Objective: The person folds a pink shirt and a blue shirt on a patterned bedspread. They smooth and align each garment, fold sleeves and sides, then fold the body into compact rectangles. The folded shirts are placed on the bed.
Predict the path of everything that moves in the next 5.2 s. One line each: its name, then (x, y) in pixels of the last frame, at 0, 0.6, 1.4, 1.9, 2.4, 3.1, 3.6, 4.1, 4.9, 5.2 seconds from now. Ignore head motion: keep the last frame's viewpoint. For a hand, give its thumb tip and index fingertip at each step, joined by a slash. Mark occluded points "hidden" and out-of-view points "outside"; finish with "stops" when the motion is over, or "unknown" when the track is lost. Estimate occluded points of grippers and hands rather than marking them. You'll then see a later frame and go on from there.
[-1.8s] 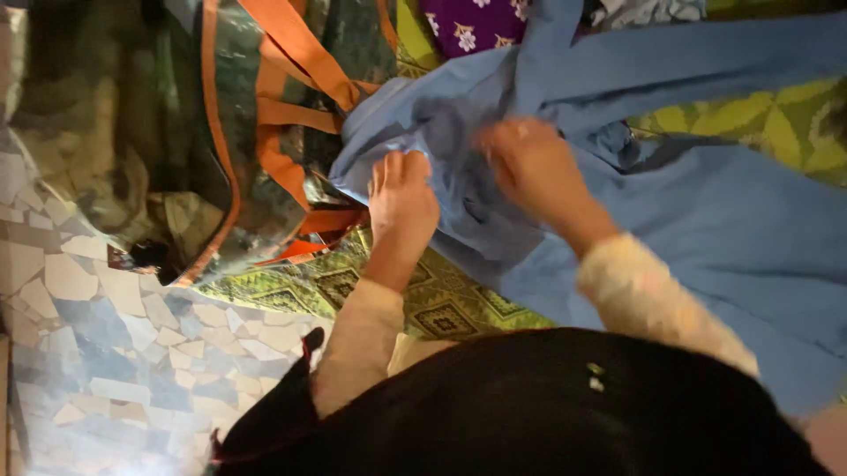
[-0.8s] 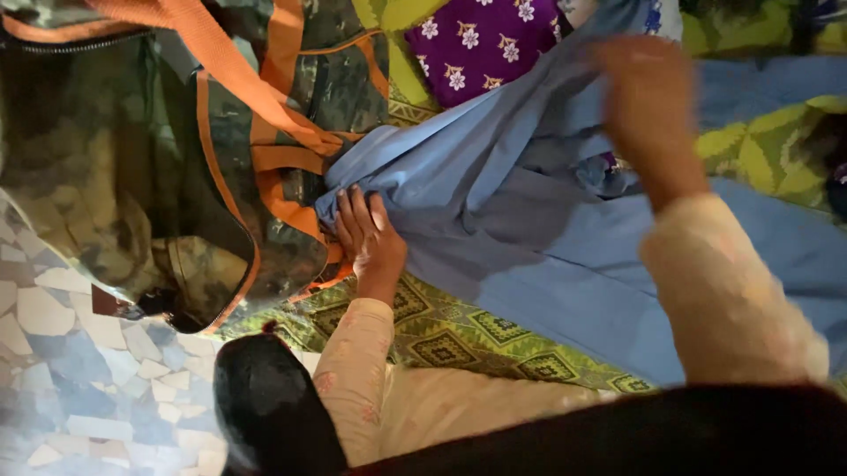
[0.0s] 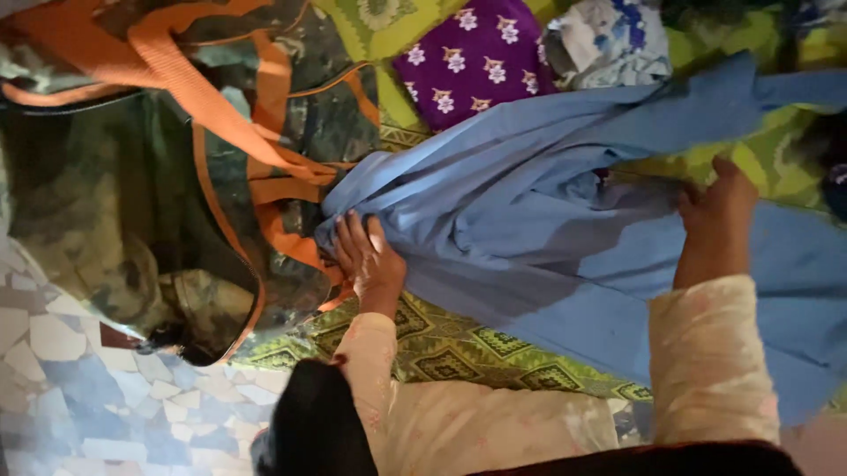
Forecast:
blue long-sleeved shirt: (602, 251) (604, 263) (602, 269) (609, 281) (611, 278) (600, 279) (606, 278) (597, 265) (594, 255) (605, 274)
left hand: (380, 241)/(371, 217) (378, 239)/(371, 218) (354, 216)/(354, 201) (354, 239)/(362, 233) (351, 246)/(352, 251) (433, 279)/(430, 267) (529, 254)/(544, 243) (489, 96)/(488, 86) (663, 209)/(683, 176) (703, 251)/(711, 227)
right hand: (716, 152)/(727, 152) (615, 148)/(610, 133) (771, 146)/(764, 133) (731, 329)/(732, 321) (620, 384)/(654, 372) (558, 333)/(576, 314) (675, 323)/(691, 320) (666, 326)/(704, 306) (782, 284)/(830, 267) (821, 328)/(827, 313)

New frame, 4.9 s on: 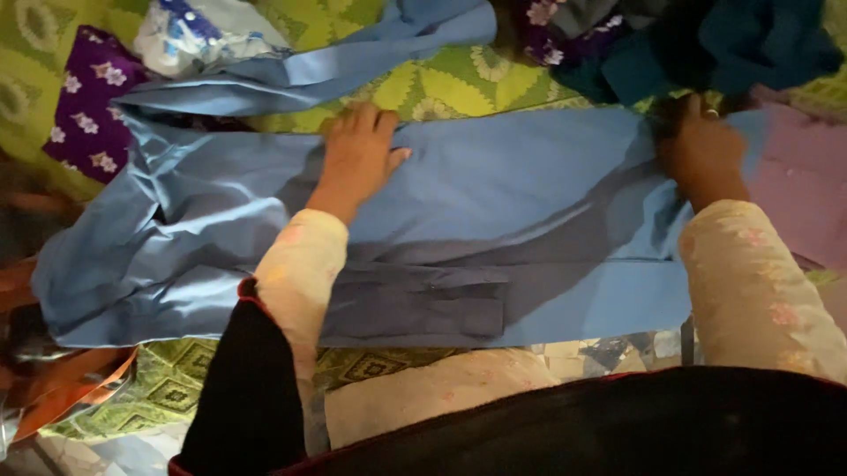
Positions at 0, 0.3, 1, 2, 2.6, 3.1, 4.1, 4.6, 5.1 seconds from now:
blue long-sleeved shirt: (410, 225) (421, 239) (396, 285) (358, 273) (309, 260) (314, 265) (351, 243) (373, 237) (382, 234)
left hand: (407, 154)/(396, 116) (472, 171)/(461, 145) (441, 310)/(454, 306) (126, 190)/(103, 168) (106, 173)/(106, 158) (104, 167)/(111, 166) (61, 157)/(65, 161) (41, 173)/(32, 173) (70, 160)/(59, 162)
right hand: (662, 139)/(699, 93) (718, 167)/(713, 146) (700, 320)/(699, 302) (228, 211)/(218, 177) (185, 150)/(187, 138) (191, 348)/(198, 322) (334, 346)/(351, 337) (534, 173)/(533, 160) (353, 366)/(369, 358)

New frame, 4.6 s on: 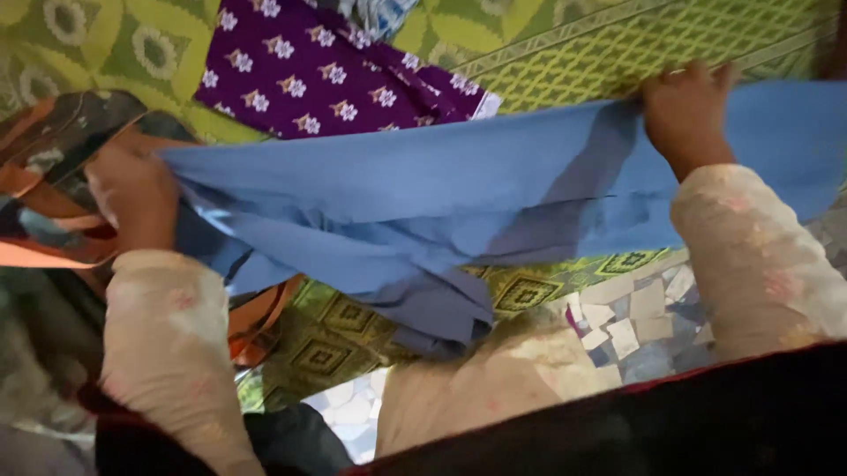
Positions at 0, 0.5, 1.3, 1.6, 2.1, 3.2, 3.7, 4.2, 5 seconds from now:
blue long-sleeved shirt: (483, 192) (496, 187) (505, 208) (501, 203) (460, 194) (353, 182) (397, 130) (413, 86) (383, 97)
left hand: (146, 155)/(136, 156) (172, 139)/(159, 143) (181, 153)/(165, 159) (180, 154)/(162, 162) (94, 208)/(91, 202) (145, 230)/(139, 220) (104, 96)/(87, 74) (214, 95)/(178, 99) (195, 84)/(164, 86)
right hand: (646, 108)/(641, 95) (475, 324)/(489, 315) (638, 187)/(640, 176) (632, 161)/(651, 124) (292, 170)/(277, 139) (179, 54)/(166, 40) outside (207, 57)/(202, 40) outside

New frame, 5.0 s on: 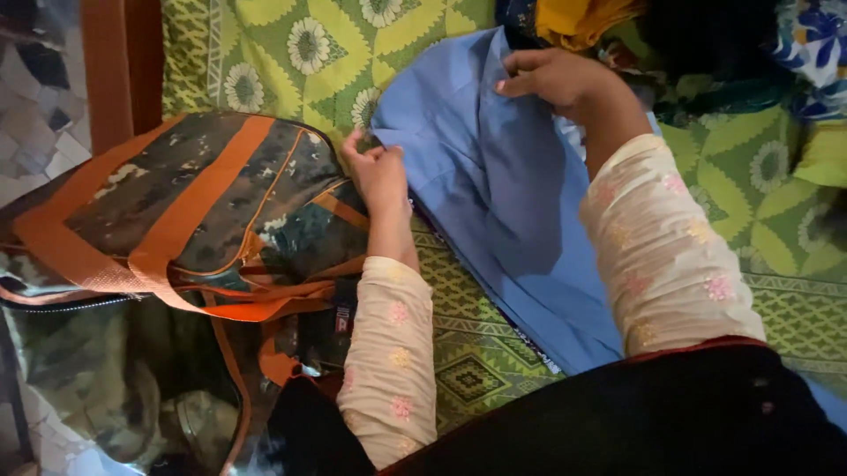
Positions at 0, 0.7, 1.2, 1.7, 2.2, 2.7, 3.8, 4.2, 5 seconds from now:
blue long-sleeved shirt: (576, 251) (612, 277) (603, 300) (598, 328) (596, 334) (634, 378) (573, 301) (588, 315) (645, 352)
left hand: (399, 147)/(363, 130) (518, 192)/(477, 162) (485, 200)/(441, 182) (671, 411)/(694, 373) (674, 411)/(695, 372) (720, 473)/(748, 433) (598, 340)/(616, 297) (589, 369)/(637, 333) (666, 419)/(718, 378)
right hand: (500, 88)/(504, 69) (601, 170)/(604, 154) (622, 330)/(669, 309) (723, 436)/(773, 446) (737, 462)/(751, 474) outside (742, 414)/(733, 412) (689, 442)/(726, 427) outside/(838, 466)

